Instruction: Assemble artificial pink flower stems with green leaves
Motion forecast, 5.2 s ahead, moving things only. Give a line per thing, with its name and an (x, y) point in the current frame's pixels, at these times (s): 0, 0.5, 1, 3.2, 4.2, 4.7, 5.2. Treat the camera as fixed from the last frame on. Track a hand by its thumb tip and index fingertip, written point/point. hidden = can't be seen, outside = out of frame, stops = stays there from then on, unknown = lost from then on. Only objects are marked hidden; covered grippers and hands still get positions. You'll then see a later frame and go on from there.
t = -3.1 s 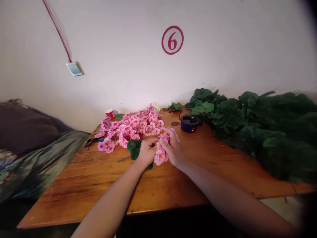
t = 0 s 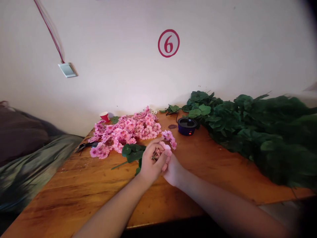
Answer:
pink flower cluster: (163, 153) (162, 155) (161, 156) (156, 154) (156, 155) (158, 155) (172, 143)
left hand: (165, 151)/(164, 153) (161, 149)/(164, 156) (167, 152)/(168, 150) (156, 145)/(158, 152) (156, 144)/(158, 155) (158, 144)/(165, 154) (135, 139)/(133, 136)
right hand: (160, 144)/(157, 149) (163, 141)/(160, 147) (159, 146)/(160, 151) (159, 146)/(148, 152) (159, 146)/(153, 156) (161, 149)/(152, 156) (175, 133)/(167, 145)

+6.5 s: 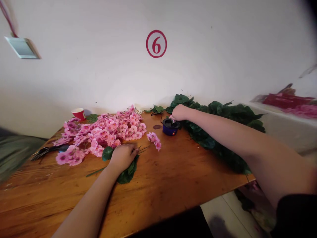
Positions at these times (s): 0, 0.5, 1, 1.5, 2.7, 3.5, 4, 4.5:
pink flower cluster: (172, 118) (171, 117) (174, 106) (170, 117) (157, 143) stops
right hand: (170, 118)/(177, 119) (169, 117)/(177, 118) (172, 107)/(181, 108) (167, 117)/(176, 118) (156, 137)/(158, 150) (157, 140)/(161, 154) stops

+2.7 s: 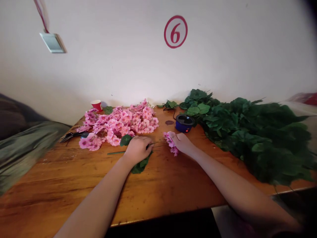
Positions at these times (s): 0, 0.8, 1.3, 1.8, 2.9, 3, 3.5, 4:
left hand: (152, 145)/(150, 146) (153, 145)/(151, 147) (153, 145)/(152, 147) (152, 145)/(150, 148) (153, 145)/(151, 149) (153, 146)/(152, 149) (153, 148)/(153, 149) (152, 149)/(155, 151)
right hand: (169, 132)/(170, 145) (170, 134)/(172, 148) (170, 134)/(171, 147) (169, 135)/(172, 148) (165, 142)/(169, 146) (165, 143)/(167, 146) (163, 145)/(165, 145) (163, 147)/(164, 146)

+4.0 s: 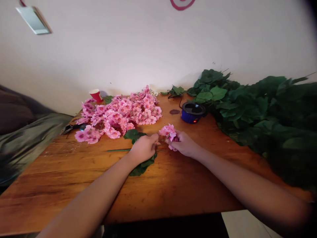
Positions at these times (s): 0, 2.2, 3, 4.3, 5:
green leafy stem with pink blossoms: (143, 159) (140, 150) (132, 136) stops
pink flower cluster: (168, 132) (170, 123) stops
pink flower cluster: hidden (146, 115) (166, 135) (170, 150) (165, 149)
left hand: (152, 144)/(156, 145) (147, 135)/(148, 134) (155, 138)/(162, 137) (166, 150)/(169, 132) (155, 141)/(163, 129)
right hand: (164, 141)/(166, 140) (152, 111)/(152, 110) (157, 140)/(162, 145) (164, 131)/(163, 139) (159, 138)/(158, 138)

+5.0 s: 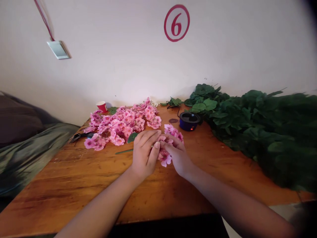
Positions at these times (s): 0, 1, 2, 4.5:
left hand: (157, 144)/(163, 134) (159, 145)/(167, 137) (167, 151)/(166, 144) (167, 143)/(170, 147)
right hand: (160, 142)/(159, 142) (159, 147)/(161, 137) (168, 137)/(163, 146) (168, 138)/(159, 143)

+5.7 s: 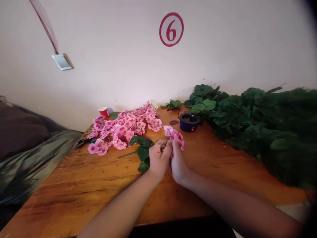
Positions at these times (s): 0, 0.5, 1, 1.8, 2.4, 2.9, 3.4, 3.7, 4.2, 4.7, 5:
green leafy stem with pink blossoms: (143, 148) (143, 148) (143, 148) (143, 148) (143, 148) (143, 148) (143, 148) (146, 160) (145, 158) stops
pink flower cluster: (166, 151) (167, 149) (167, 147) (168, 149) (168, 150) (169, 148) (181, 137) (181, 132) (184, 112) (190, 110) (190, 113)
left hand: (170, 141)/(171, 154) (172, 144)/(173, 149) (171, 141)/(167, 154) (168, 140)/(174, 149) (169, 142)/(174, 154) (168, 141)/(176, 139) (140, 129)/(144, 128) (154, 138)/(153, 142) (152, 142)/(151, 148) stops

